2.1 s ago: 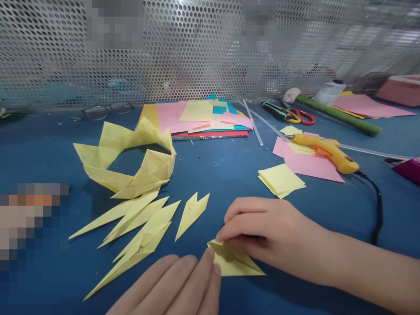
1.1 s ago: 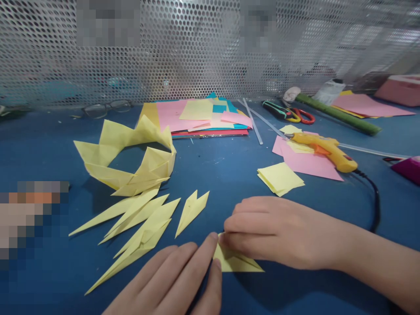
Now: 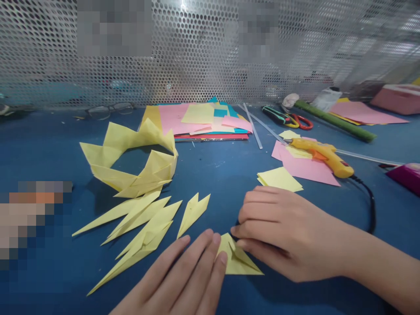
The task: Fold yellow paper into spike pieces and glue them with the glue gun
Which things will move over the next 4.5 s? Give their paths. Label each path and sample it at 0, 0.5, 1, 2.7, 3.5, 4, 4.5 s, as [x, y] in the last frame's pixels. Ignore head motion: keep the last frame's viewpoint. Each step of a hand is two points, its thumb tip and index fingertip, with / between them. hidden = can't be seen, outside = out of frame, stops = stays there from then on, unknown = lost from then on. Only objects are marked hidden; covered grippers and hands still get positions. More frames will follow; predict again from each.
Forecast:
small folded yellow paper piece: [234, 257] [221, 248] [219, 251] [218, 246] [218, 253] [218, 253] [221, 251]
right hand: [239, 245]/[237, 245] [238, 250]/[236, 255] [232, 281]/[227, 266] [227, 271]/[222, 267] [219, 262]/[227, 265] [223, 257]/[233, 266] [220, 257]/[235, 260]

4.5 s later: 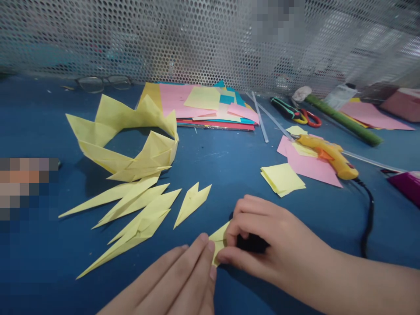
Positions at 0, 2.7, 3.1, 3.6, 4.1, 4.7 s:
small folded yellow paper piece: [220, 244] [224, 239] [224, 237] [228, 240] [232, 252] [233, 254]
right hand: [219, 250]/[234, 254] [240, 239]/[231, 229] [230, 242]/[217, 223] [232, 251]/[224, 233] [223, 235]/[214, 236] [225, 228]/[213, 231]

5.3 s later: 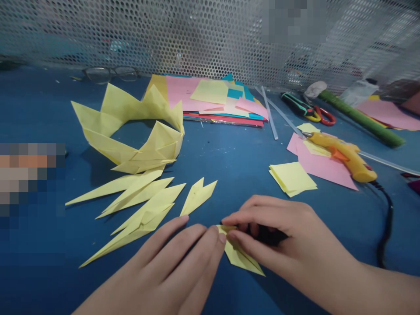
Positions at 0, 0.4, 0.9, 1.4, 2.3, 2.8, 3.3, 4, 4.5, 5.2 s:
small folded yellow paper piece: [237, 250] [231, 249] [233, 249] [233, 248] [238, 249] [241, 249] [240, 248] [233, 227] stops
left hand: [213, 293]/[225, 250] [217, 305]/[223, 247] [213, 311]/[222, 254] [215, 311]/[224, 251] [214, 296]/[228, 250] [214, 285]/[231, 246] [219, 303]/[232, 247] [217, 308]/[225, 258] unknown
right hand: [233, 231]/[220, 233] [237, 240]/[223, 242] [244, 235]/[230, 241] [252, 251]/[241, 267] [254, 254]/[247, 261] [246, 238]/[237, 246] [254, 254]/[262, 269] [259, 232]/[233, 235] [246, 250]/[245, 249] [255, 237]/[245, 244]

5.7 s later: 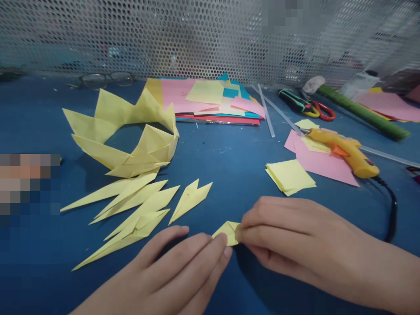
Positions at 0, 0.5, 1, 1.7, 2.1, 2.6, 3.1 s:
small folded yellow paper piece: [229, 234] [229, 239] [226, 238] [221, 259] stops
left hand: outside/[227, 263] outside/[227, 270] outside/[223, 257] [208, 259]/[207, 263] [199, 254]/[200, 261] [194, 250]/[198, 266] [210, 270]/[201, 253]
right hand: [250, 236]/[240, 245] [244, 243]/[248, 259] [240, 243]/[242, 254] [239, 265]/[239, 282] [227, 258]/[235, 272] [232, 262]/[239, 275] [230, 259]/[237, 275]

